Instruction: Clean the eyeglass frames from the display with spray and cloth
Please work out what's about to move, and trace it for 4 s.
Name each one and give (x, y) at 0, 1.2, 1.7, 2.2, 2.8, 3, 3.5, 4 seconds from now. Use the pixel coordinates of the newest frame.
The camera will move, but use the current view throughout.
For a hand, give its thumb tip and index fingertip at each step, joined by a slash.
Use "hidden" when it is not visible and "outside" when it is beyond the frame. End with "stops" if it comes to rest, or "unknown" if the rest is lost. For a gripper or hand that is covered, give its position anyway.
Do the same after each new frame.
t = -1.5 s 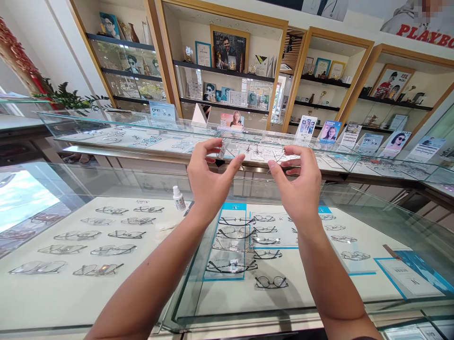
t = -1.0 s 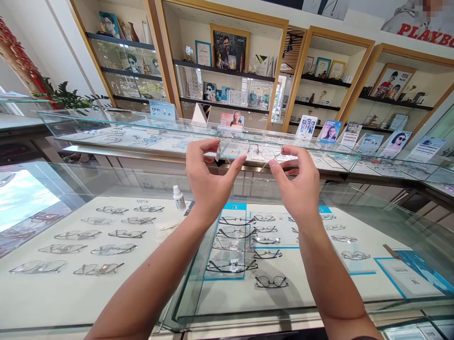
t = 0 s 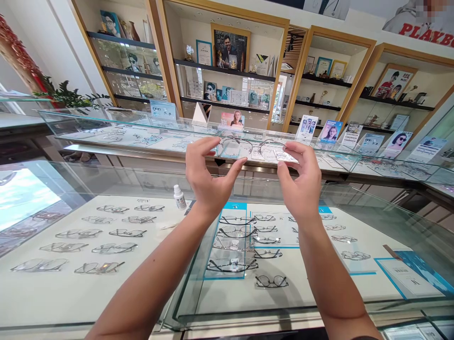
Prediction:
thin round metal eyeglasses: (254, 149) (252, 151) (253, 152) (253, 159) (256, 171) (256, 170) (251, 159) (251, 171)
left hand: (245, 161)/(221, 142) (242, 158)/(223, 139) (243, 159)/(225, 138) (256, 171)/(244, 145) (253, 177)/(248, 148) (254, 175)/(248, 144) (256, 170)/(254, 174) (242, 179)/(242, 182)
right hand: (282, 163)/(284, 147) (287, 154)/(280, 156) (284, 156)/(280, 154) (268, 167)/(265, 166) (261, 178)/(262, 179) (260, 176)/(262, 176) (256, 172)/(250, 169) (262, 171)/(282, 184)

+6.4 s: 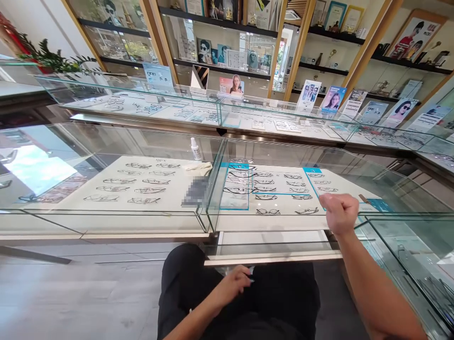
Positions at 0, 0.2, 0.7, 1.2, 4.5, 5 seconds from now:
thin round metal eyeglasses: (317, 201) (273, 167) (242, 164) (238, 164) hidden hidden
right hand: (322, 195)/(339, 213) (276, 166)/(289, 175) (246, 168)/(244, 166) (242, 164)/(242, 167) unknown

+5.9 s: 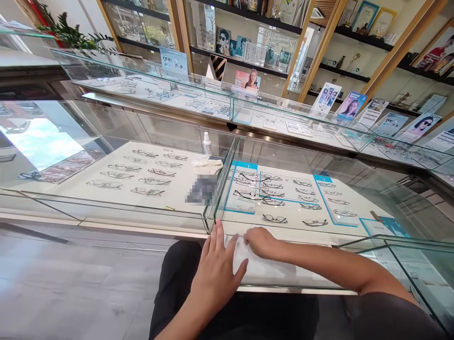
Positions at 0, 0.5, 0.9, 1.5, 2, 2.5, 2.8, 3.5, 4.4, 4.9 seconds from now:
dark-framed eyeglasses: (253, 179) (253, 179) (252, 179) (254, 177) (256, 175) (272, 265) (263, 240) (248, 194) (244, 190) (243, 192)
thin pale metal eyeglasses: (253, 186) (253, 186) (253, 186) (253, 186) (256, 180) (274, 260) (264, 243) (248, 196) (245, 192) (244, 195)
right hand: (251, 242)/(246, 246) (256, 189)/(256, 191) (253, 183)/(255, 185) (256, 177)/(256, 181) (260, 177)/(262, 179) (288, 267)/(285, 263) (269, 244)/(269, 244) (247, 197)/(244, 197) (242, 194)/(241, 194) (242, 196)/(241, 195)

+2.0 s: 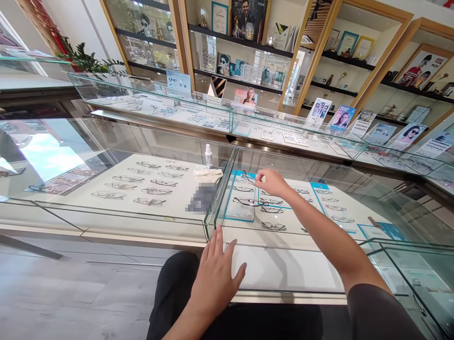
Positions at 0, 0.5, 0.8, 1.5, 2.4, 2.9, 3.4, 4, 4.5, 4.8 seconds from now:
dark-framed eyeglasses: (254, 182) (270, 266) (262, 246) (247, 202) (243, 198) (243, 200) (242, 201) (243, 198) hidden hidden
thin pale metal eyeglasses: (254, 186) (272, 262) (263, 249) (247, 204) (244, 201) (243, 203) (243, 204) hidden hidden hidden
right hand: (257, 184)/(259, 186) (285, 268)/(282, 265) (268, 250)/(267, 250) (246, 205)/(244, 205) (241, 202)/(240, 202) (242, 204)/(241, 203) (241, 205)/(239, 204) (244, 221)/(239, 221) (238, 193)/(241, 194) (236, 192)/(239, 194)

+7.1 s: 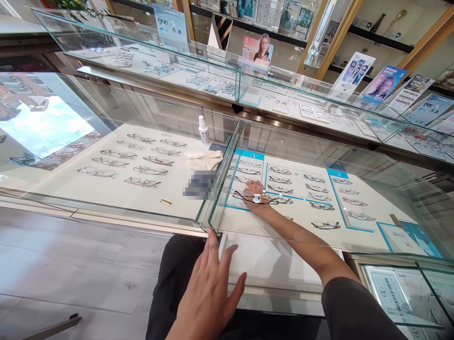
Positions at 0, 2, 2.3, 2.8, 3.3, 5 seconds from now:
black eyeglasses with white tag: (256, 199) (256, 199) (256, 199) (251, 199) hidden (244, 207)
left hand: (239, 271)/(235, 247) (239, 270)/(236, 250) (239, 271)/(236, 250) (238, 272)/(233, 253) (237, 270)/(231, 244) (237, 261)/(233, 238)
right hand: (244, 197)/(243, 194) (243, 227)/(238, 227) (259, 274)/(251, 283) (256, 213)/(254, 214) unknown

